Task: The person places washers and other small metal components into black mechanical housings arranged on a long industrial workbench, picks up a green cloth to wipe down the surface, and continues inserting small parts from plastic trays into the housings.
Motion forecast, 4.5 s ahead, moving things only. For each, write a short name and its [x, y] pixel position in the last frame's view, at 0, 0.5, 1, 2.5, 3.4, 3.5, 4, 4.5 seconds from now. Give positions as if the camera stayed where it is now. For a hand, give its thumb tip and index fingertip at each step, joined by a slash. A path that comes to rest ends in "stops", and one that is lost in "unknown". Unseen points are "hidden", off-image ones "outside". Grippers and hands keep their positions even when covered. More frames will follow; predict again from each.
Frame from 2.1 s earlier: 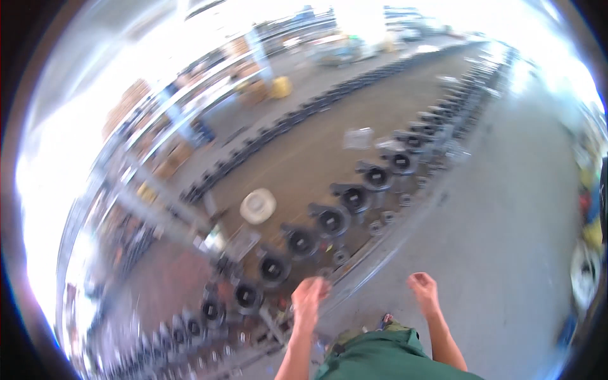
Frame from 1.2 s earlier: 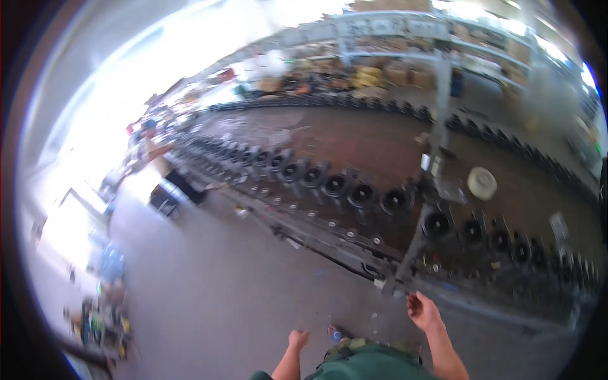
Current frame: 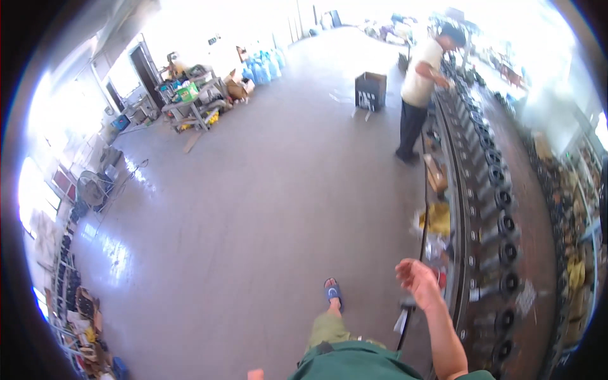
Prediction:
green cloth: hidden hidden hidden [416, 39] [416, 39] [416, 39] [417, 39] [404, 26]
left hand: [262, 371]/[261, 372] [295, 207]/[291, 212] [306, 168]/[305, 175] [349, 87]/[349, 89] [374, 57]/[373, 59] [376, 55]/[375, 57] [382, 39]/[382, 40] [407, 31]/[409, 33]
right hand: [417, 263]/[404, 264] [410, 251]/[410, 255] [388, 173]/[394, 180] [399, 67]/[398, 69] [400, 47]/[403, 49] [408, 45]/[411, 46] [421, 44]/[423, 44] [407, 31]/[408, 32]

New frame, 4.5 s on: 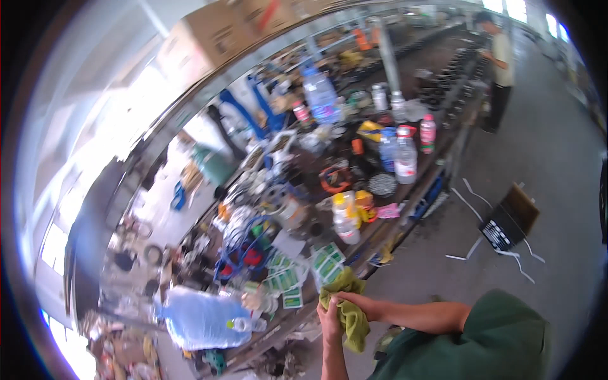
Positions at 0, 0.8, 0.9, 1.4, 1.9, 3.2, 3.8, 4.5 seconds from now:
green cloth: [349, 306] [569, 290] [572, 289] hidden hidden [587, 107] [569, 81] [531, 58]
left hand: [332, 296]/[333, 290] [565, 274]/[565, 281] [569, 276]/[569, 282] unknown
right hand: [335, 295]/[325, 299] [568, 280]/[569, 274] [573, 280]/[572, 274] unknown

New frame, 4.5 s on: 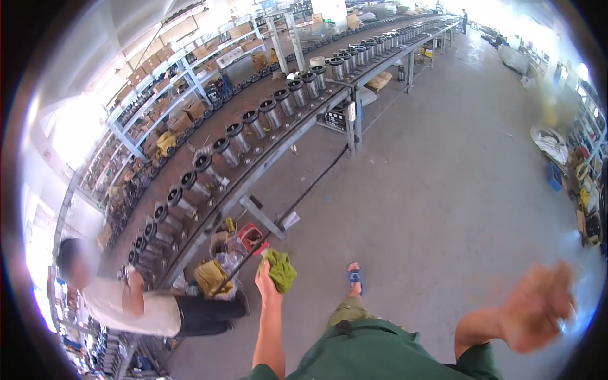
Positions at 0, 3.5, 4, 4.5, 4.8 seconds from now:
green cloth: [279, 270] [336, 85] stops
small dark metal cover plate: hidden [350, 73] [355, 76] [358, 69] [366, 65]
left hand: [266, 261]/[272, 255] [357, 81]/[351, 78] [360, 77]/[352, 74] [362, 68]/[357, 66] [380, 57]/[378, 57]
right hand: [547, 305]/[556, 291] [409, 19]/[408, 18] [407, 69]/[408, 71] [400, 57]/[400, 58] [395, 54]/[393, 53]

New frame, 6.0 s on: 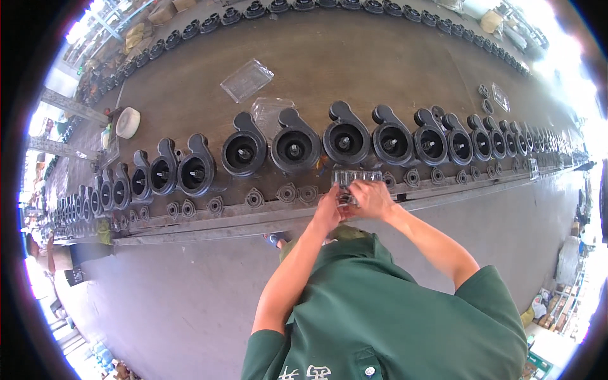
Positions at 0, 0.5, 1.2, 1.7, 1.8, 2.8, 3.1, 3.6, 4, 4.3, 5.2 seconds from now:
clear plastic parts tray: [356, 185] [354, 191] [354, 191] [346, 199] [347, 200] [352, 198] stops
bunch of black-and-white washers: [343, 198] [298, 223] [289, 233] [332, 204] [336, 201] [293, 223] [291, 221] [284, 224] [274, 228] stops
black-and-white ring washer: hidden hidden hidden hidden hidden hidden hidden [292, 202] [283, 195] [279, 196] [293, 191]
left hand: [336, 186]/[344, 194] [296, 203]/[301, 213] [282, 214]/[294, 221] [328, 190]/[337, 197] [330, 189]/[339, 196] [291, 212]/[299, 213] [288, 210]/[297, 211] [279, 211]/[290, 212] [269, 219]/[279, 215] [265, 220]/[275, 215] [263, 221]/[272, 218]
right hand: [349, 208]/[354, 192] [362, 201]/[354, 198] [345, 194]/[348, 184] [337, 203]/[343, 193] [336, 205]/[343, 195] [316, 190]/[317, 187] [314, 193]/[315, 189] [294, 203]/[296, 198] [291, 193]/[292, 185] [282, 202]/[280, 189] [294, 190]/[295, 185]

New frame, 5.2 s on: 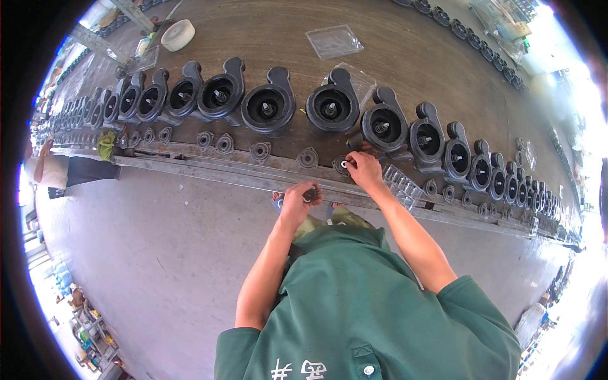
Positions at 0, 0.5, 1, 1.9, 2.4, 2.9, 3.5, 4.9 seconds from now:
bunch of black-and-white washers: [310, 195] [311, 194] [295, 192] [270, 190] [249, 181] [224, 176] [213, 173] [206, 174]
black-and-white ring washer: hidden hidden hidden hidden hidden hidden [228, 157] [224, 144]
left hand: [306, 183]/[316, 183] [306, 182]/[317, 183] [292, 182]/[302, 181] [268, 177]/[279, 180] [245, 170]/[256, 172] [223, 162]/[233, 166] [214, 165]/[225, 162] [204, 161]/[216, 161]
right hand: [347, 164]/[349, 159] [327, 179]/[329, 170] [313, 171]/[317, 169] [278, 180]/[281, 173] [273, 152]/[276, 151] [268, 151]/[273, 147] [226, 157]/[231, 154] [204, 177]/[207, 169]

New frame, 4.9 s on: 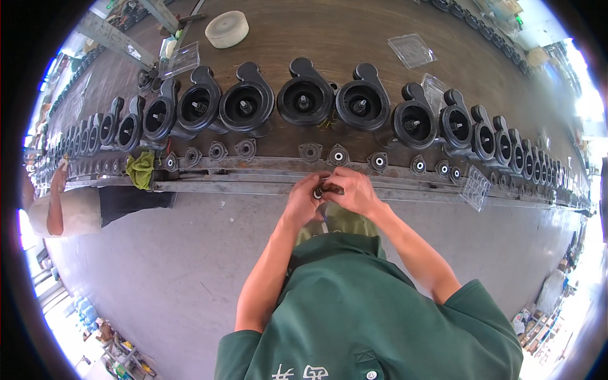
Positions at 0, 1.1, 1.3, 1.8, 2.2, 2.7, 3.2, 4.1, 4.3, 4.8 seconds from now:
bunch of black-and-white washers: [318, 192] [276, 179] [253, 180] [253, 182] [240, 189] [212, 186] [203, 188] [195, 191] stops
black-and-white ring washer: hidden hidden hidden hidden [251, 162] [250, 150] [244, 149] stops
black-and-white ring washer: hidden hidden hidden hidden hidden hidden [195, 182] [221, 152] [206, 152] [206, 152]
left hand: [314, 177]/[328, 176] [278, 167]/[289, 168] [256, 166]/[266, 169] [246, 163]/[263, 166] [237, 177]/[249, 174] [209, 170]/[223, 171] [198, 172]/[214, 173] [191, 175]/[203, 178] [188, 175]/[200, 177] [186, 173]/[197, 178]
right hand: [327, 196]/[328, 187] [312, 152]/[316, 151] [319, 154]/[324, 151] [257, 185]/[259, 175] [254, 170]/[257, 164] [254, 157]/[255, 150] [199, 191]/[199, 183] [225, 157]/[228, 152] [203, 170]/[205, 163] [189, 180]/[193, 176]

